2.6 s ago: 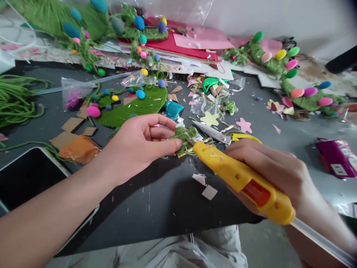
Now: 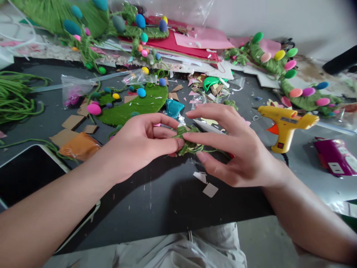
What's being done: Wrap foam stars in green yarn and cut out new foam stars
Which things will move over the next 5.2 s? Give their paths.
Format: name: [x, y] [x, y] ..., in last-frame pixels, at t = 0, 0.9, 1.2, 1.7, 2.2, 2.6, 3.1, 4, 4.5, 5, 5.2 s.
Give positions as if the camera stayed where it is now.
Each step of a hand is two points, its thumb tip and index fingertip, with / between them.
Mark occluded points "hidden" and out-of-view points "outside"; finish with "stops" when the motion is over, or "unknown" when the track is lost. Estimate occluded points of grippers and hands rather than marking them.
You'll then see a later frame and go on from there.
foam star wrapped in green yarn: [186, 138] [185, 135] [184, 134] [184, 135] [184, 134] [184, 133] [184, 132] [183, 130] [184, 127] [184, 127] [183, 123]
left hand: [188, 144]/[179, 130] [191, 137]/[179, 122] [189, 137]/[179, 121] [186, 138]/[179, 123] [186, 137]/[178, 122] [187, 136]/[178, 121] [186, 137]/[177, 121] [186, 134]/[178, 119] [183, 133]/[180, 115] [183, 132]/[178, 115] [181, 130]/[176, 114]
right hand: [204, 153]/[183, 146] [202, 153]/[183, 136] [202, 151]/[182, 138] [201, 150]/[183, 137] [201, 151]/[180, 138] [201, 151]/[183, 135] [200, 147]/[183, 129] [201, 148]/[179, 134] [203, 145]/[183, 129] [201, 146]/[181, 129] [202, 147]/[180, 127]

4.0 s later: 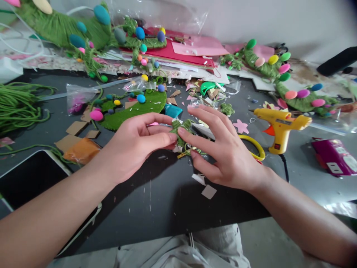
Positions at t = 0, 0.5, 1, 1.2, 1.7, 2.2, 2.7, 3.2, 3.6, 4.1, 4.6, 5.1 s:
left hand: [182, 137]/[175, 123] [180, 136]/[177, 120] [179, 135]/[175, 119] [178, 133]/[173, 118] [180, 132]/[174, 119] [181, 133]/[174, 120] [179, 138]/[174, 124] [182, 144]/[177, 128] [180, 146]/[176, 129] [178, 148]/[175, 129] [182, 137]/[173, 128] [183, 139]/[174, 129]
right hand: [198, 150]/[176, 137] [200, 147]/[180, 132] [198, 149]/[178, 133] [199, 149]/[177, 130] [197, 156]/[178, 127] [201, 154]/[187, 121] [228, 106]/[227, 135] [188, 144]/[193, 147] [199, 127]/[199, 139] [209, 118]/[212, 141] [224, 105]/[225, 120] [208, 129]/[202, 123]

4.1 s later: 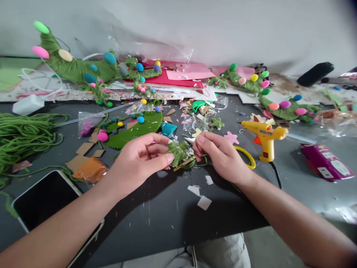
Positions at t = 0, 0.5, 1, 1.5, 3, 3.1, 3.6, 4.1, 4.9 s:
foam star wrapped in green yarn: [178, 153] [177, 151] [177, 152] [178, 153] [174, 146] [177, 151] [180, 153] [181, 157] [181, 161]
left hand: [172, 162]/[169, 146] [174, 153]/[167, 145] [175, 155]/[168, 146] [176, 159]/[171, 147] [172, 152]/[171, 144] [172, 155]/[174, 149] [170, 159]/[179, 158] [172, 164]/[177, 141] [181, 165]/[179, 149]
right hand: [195, 136]/[201, 155] [208, 124]/[211, 136] [196, 145]/[191, 140] [191, 149]/[191, 152] [199, 139]/[189, 138] [197, 140]/[186, 145] [184, 159]/[183, 142] [184, 164]/[185, 145] [186, 152]/[186, 156]

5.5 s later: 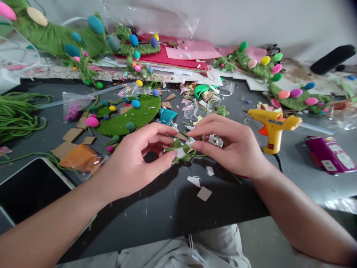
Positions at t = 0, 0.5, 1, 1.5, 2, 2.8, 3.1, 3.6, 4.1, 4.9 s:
foam star wrapped in green yarn: [181, 152] [180, 153] [183, 157] [190, 159] [181, 170] [178, 174] [174, 176] [172, 170] stops
long green yarn strand: hidden hidden hidden hidden hidden [27, 116] [39, 111] [78, 127] [76, 134] [105, 105]
left hand: [179, 154]/[179, 137] [181, 155]/[179, 138] [182, 160]/[182, 142] [180, 161]/[181, 139] [4, 124]/[13, 126] [41, 116]/[36, 112] [39, 107]/[44, 104] [78, 137]/[79, 119] [75, 147]/[73, 128] outside
right hand: [192, 144]/[193, 144] [190, 144]/[190, 149] [196, 148]/[201, 146] [186, 166]/[184, 150] [181, 176]/[181, 162] [178, 180]/[178, 167] [174, 182]/[172, 167] [114, 144]/[84, 120] [80, 138]/[83, 142] [226, 51]/[233, 75]

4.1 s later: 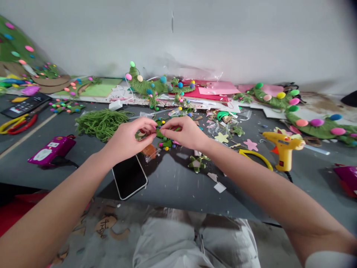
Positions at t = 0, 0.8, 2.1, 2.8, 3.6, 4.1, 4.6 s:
long green yarn strand: [158, 130] [169, 119] [204, 144] [204, 146] [201, 148] [202, 144] [201, 143]
thin yellow and black stick: hidden [211, 154] [211, 154] [204, 142] [208, 142] stops
left hand: [156, 136]/[156, 128] [116, 122]/[116, 118] [190, 166]/[191, 159] [192, 168]/[191, 161] [202, 151]/[200, 151] [199, 145]/[195, 148] [195, 140]/[189, 142]
right hand: [161, 132]/[160, 134] [234, 100]/[240, 109] [211, 150]/[209, 152] [210, 146]/[205, 148] [205, 148]/[203, 148] [209, 146]/[205, 146] [286, 171]/[298, 177]

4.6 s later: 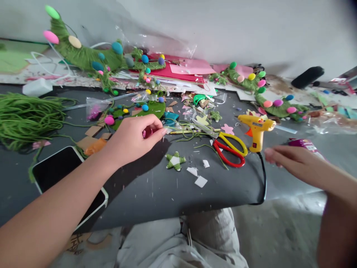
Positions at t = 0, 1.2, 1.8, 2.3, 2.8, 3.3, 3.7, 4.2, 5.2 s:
yellow hot glue gun: [257, 127] [211, 146] [207, 148] [205, 149] [205, 150] [207, 150] [207, 149] stops
foam star wrapped in green yarn: [175, 160] [175, 161] [173, 156] [172, 156] [172, 155] [172, 155] [172, 154] stops
long green yarn strand: [176, 135] [182, 138] stops
left hand: [167, 132]/[160, 135] [166, 167]/[163, 160] [167, 164]/[162, 154] [166, 162]/[162, 155] [165, 162]/[161, 155] [164, 161]/[161, 154] [164, 160]/[160, 153] stops
right hand: [259, 153]/[268, 157] [204, 158]/[206, 163] [203, 164]/[197, 164] [200, 163]/[198, 163] [201, 165]/[194, 163] [202, 165]/[199, 165] [202, 164]/[201, 166] [202, 163]/[204, 168] [202, 162]/[205, 166]

